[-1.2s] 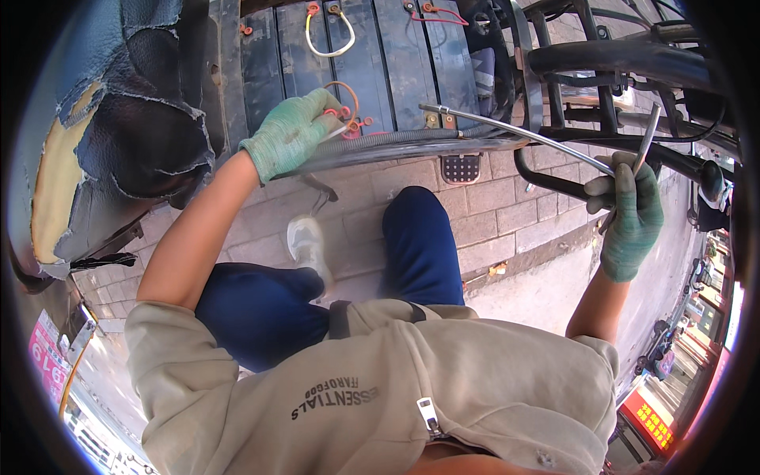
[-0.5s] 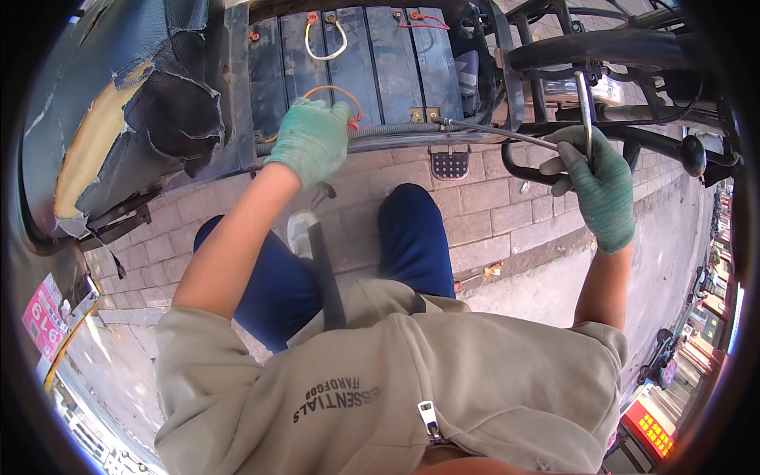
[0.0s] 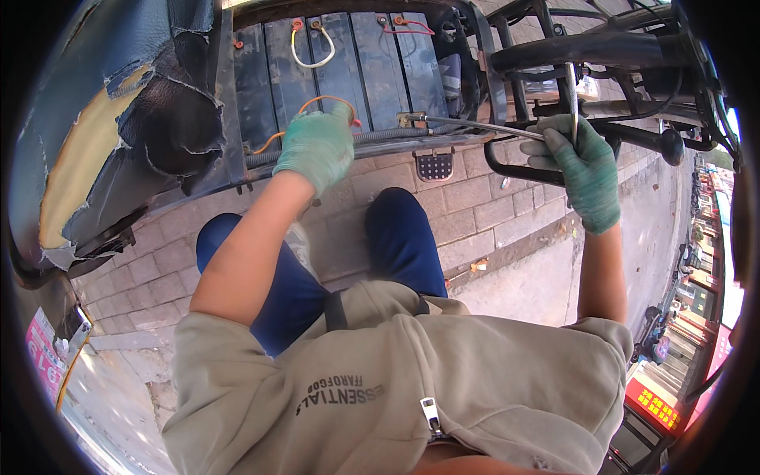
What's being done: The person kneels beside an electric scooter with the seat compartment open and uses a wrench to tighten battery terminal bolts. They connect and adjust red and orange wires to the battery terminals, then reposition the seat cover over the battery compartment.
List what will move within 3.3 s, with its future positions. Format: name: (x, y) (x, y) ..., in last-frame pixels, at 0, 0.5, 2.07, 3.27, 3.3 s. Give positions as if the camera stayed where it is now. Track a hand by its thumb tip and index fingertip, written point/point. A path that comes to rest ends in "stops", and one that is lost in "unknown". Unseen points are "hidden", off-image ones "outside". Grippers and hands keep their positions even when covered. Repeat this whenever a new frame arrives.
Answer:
metal T-handle socket wrench: (517, 132) (525, 128) (497, 228) (462, 240) (460, 238)
orange wire with red terminal: (321, 97) (327, 98) (367, 147) (339, 129) (338, 128)
left hand: (344, 129)/(341, 123) (345, 128)/(346, 125) (474, 202)/(482, 196) (435, 93)/(440, 85) (436, 97)/(442, 91)
right hand: (548, 131)/(539, 124) (562, 127)/(552, 120) (513, 234)/(510, 227) (468, 250)/(465, 246) (467, 249)/(464, 245)

